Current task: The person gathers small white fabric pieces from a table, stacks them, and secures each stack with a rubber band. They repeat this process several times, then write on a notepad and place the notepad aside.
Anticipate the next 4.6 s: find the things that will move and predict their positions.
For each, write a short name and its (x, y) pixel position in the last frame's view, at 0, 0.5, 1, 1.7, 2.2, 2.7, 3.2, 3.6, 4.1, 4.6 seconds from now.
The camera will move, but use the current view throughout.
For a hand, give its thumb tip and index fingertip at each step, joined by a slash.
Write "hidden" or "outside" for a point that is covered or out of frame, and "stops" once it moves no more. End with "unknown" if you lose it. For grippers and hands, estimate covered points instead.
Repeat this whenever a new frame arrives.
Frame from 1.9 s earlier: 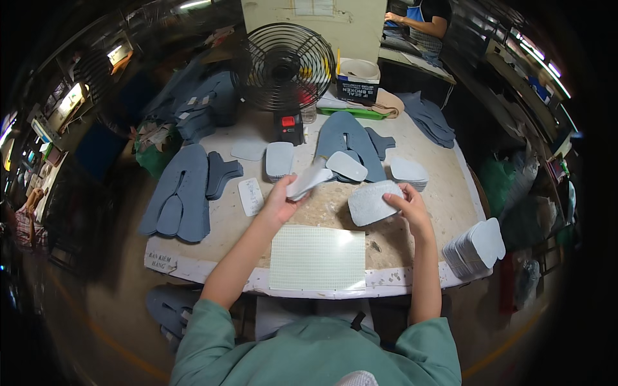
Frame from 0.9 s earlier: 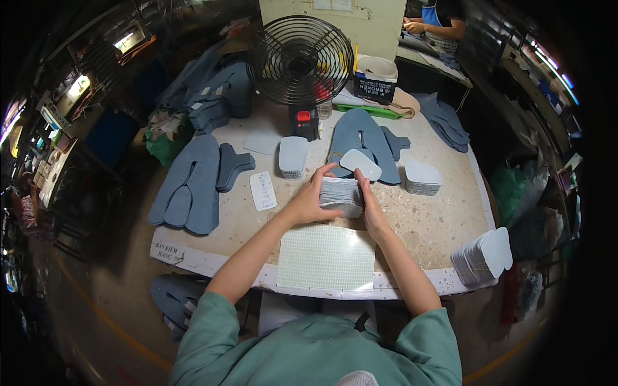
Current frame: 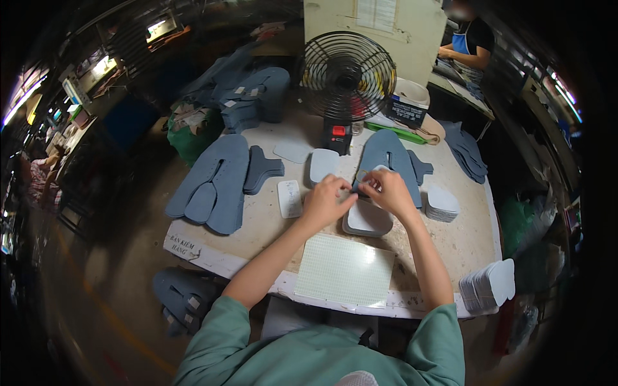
single white fabric piece: (292, 151) (291, 145) (280, 138) (276, 161) (283, 164) (281, 163) (314, 172) (298, 166) (290, 162) (282, 151)
single white fabric piece: (380, 172) (380, 172) (380, 172) (380, 172) (384, 175) (382, 171) (346, 156) (317, 161) (290, 162) (282, 153)
single white fabric piece: (382, 188) (382, 188) (382, 188) (382, 188) (382, 188) (378, 181) (351, 152) (352, 143) (347, 157) (318, 173)
left hand: (353, 195)/(346, 186) (282, 152)/(280, 146) (269, 147)/(273, 146) (267, 143)/(305, 141) (262, 142)/(312, 145) (260, 147)/(296, 142) (304, 153)/(325, 149) (315, 162)/(316, 154) (289, 160)/(305, 161) (274, 155)/(299, 149)
right hand: (359, 187)/(366, 182) (294, 152)/(300, 141) (286, 131)/(291, 139) (323, 143)/(319, 143) (391, 192)/(396, 175) (388, 191)/(389, 185) (360, 155)/(358, 157) (361, 156)/(359, 143) (360, 166)/(359, 152) (336, 164)/(336, 157)

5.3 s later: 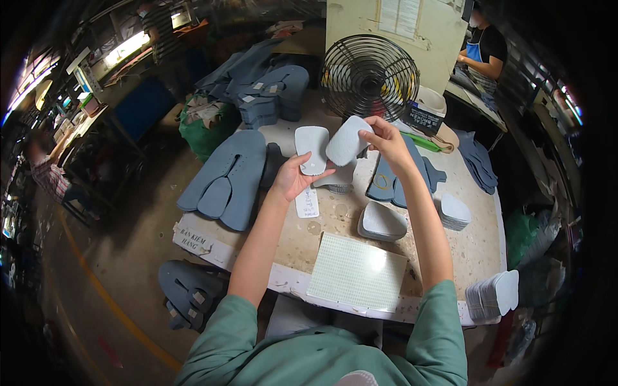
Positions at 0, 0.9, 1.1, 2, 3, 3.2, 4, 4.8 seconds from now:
single white fabric piece: (311, 151) (303, 159) (302, 159) (303, 159) (304, 156) (296, 151) (254, 147) (279, 149)
single white fabric piece: (349, 141) (319, 154) (319, 155) (319, 154) (320, 154) (313, 146) (265, 132) (292, 135)
left hand: (308, 148)/(322, 145) (313, 157)/(325, 153) (314, 158)/(325, 154) (314, 157)/(325, 154) (310, 155)/(321, 151) (303, 150)/(315, 145) (269, 141)/(268, 133) (295, 151)/(301, 147)
right hand: (359, 134)/(358, 128) (348, 177)/(340, 161) (349, 177)/(340, 161) (345, 176)/(348, 172) (332, 163)/(333, 163) (334, 151)/(335, 152) (348, 168)/(349, 165) (303, 160)/(301, 150)

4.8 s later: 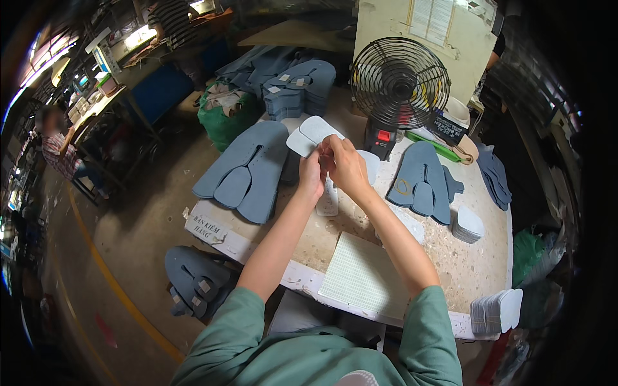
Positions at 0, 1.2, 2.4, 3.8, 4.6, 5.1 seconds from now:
thick stack of white fabric pieces: (409, 229) (409, 229) (409, 229) (408, 230) (414, 191) (401, 218)
single white fabric piece: (302, 143) (305, 140) (362, 160) hidden hidden hidden
single white fabric piece: (320, 130) (306, 140) (362, 160) hidden hidden hidden
single white fabric piece: hidden (355, 146) (363, 161) hidden hidden hidden
left hand: (319, 146)/(325, 143) (307, 135)/(314, 129) (361, 164)/(369, 159) (376, 188)/(381, 186) (363, 186)/(384, 179) (376, 226)/(375, 194)
right hand: (327, 157)/(326, 146) (362, 157)/(365, 137) (371, 166)/(370, 155) (396, 233)/(401, 215) (381, 192)/(394, 176) (422, 191)/(406, 182)

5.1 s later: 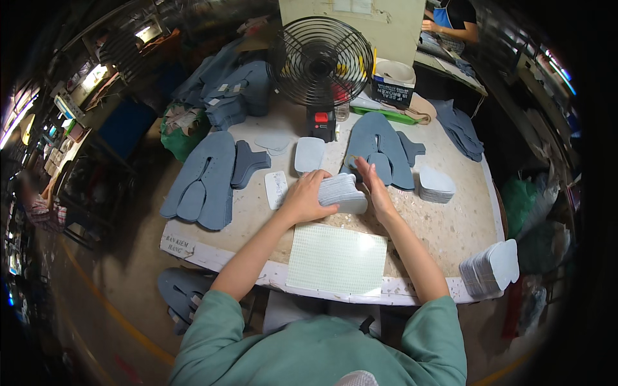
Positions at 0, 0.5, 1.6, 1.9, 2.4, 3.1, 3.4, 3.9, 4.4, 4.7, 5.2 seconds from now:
thick stack of white fabric pieces: (341, 194) (337, 193) (322, 168) (329, 181) (294, 154) (337, 193) (456, 208) (518, 256) stops
yellow rubber band: (353, 161) (351, 161) (351, 153) (354, 159) (297, 155) (431, 208) (473, 229) (517, 255) stops
left hand: (334, 208)/(327, 176) (334, 213)/(325, 177) (313, 167)/(330, 166) (329, 186)/(330, 174) (293, 159)/(301, 147) (329, 205)/(323, 169) (317, 171)/(318, 162) (325, 178)/(327, 178) (323, 175)/(326, 176) (317, 170)/(319, 171) (301, 159)/(304, 159)
right hand: (373, 161)/(359, 157) (354, 168)/(355, 164) (357, 151)/(350, 147) (348, 178)/(335, 137) (360, 142)/(338, 131) (334, 198)/(333, 165) (446, 200)/(457, 174) (535, 255)/(526, 255) (526, 224)/(526, 219) (438, 179)/(450, 185) (439, 179)/(444, 187)

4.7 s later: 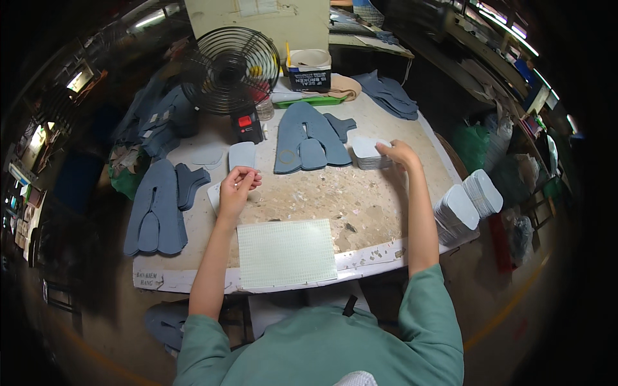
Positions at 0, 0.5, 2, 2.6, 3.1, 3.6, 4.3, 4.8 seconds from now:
short stack of white fabric pieces: (372, 152) (372, 153) (285, 184) stops
pale green gridded sheet: (287, 253) (287, 253) (302, 232) (306, 233) stops
left hand: (251, 172)/(255, 172) (234, 165)/(238, 165) (289, 204)/(290, 195) (292, 213)/(292, 211) stops
right hand: (376, 147)/(391, 150) (376, 147)/(385, 153) (310, 195)/(314, 194) (310, 199)/(314, 192) (308, 205)/(311, 201) (311, 200)/(311, 193) (305, 202)/(297, 190) (304, 208)/(288, 187)

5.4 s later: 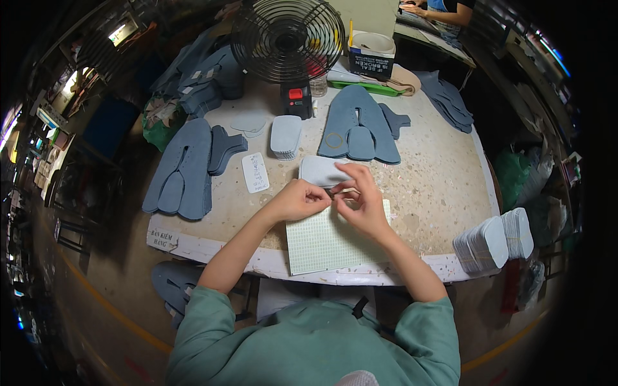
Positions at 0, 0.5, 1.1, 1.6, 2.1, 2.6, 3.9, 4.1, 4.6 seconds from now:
pale green gridded sheet: (338, 233) (342, 252) stops
left hand: (328, 205)/(330, 205) (332, 186)/(337, 157) (327, 177)/(332, 150) (333, 181)/(333, 158) (334, 180)/(336, 159) (329, 178)/(334, 161) (331, 185)/(331, 167) (327, 175)/(332, 163) (326, 180)/(328, 164)
right hand: (340, 200)/(337, 167) (351, 173)/(354, 169) (352, 163)/(354, 159) (349, 167)/(349, 152) (348, 168)/(349, 153) (349, 171)/(342, 136) (354, 164)/(338, 123) (351, 170)/(342, 127) (359, 154)/(359, 132)

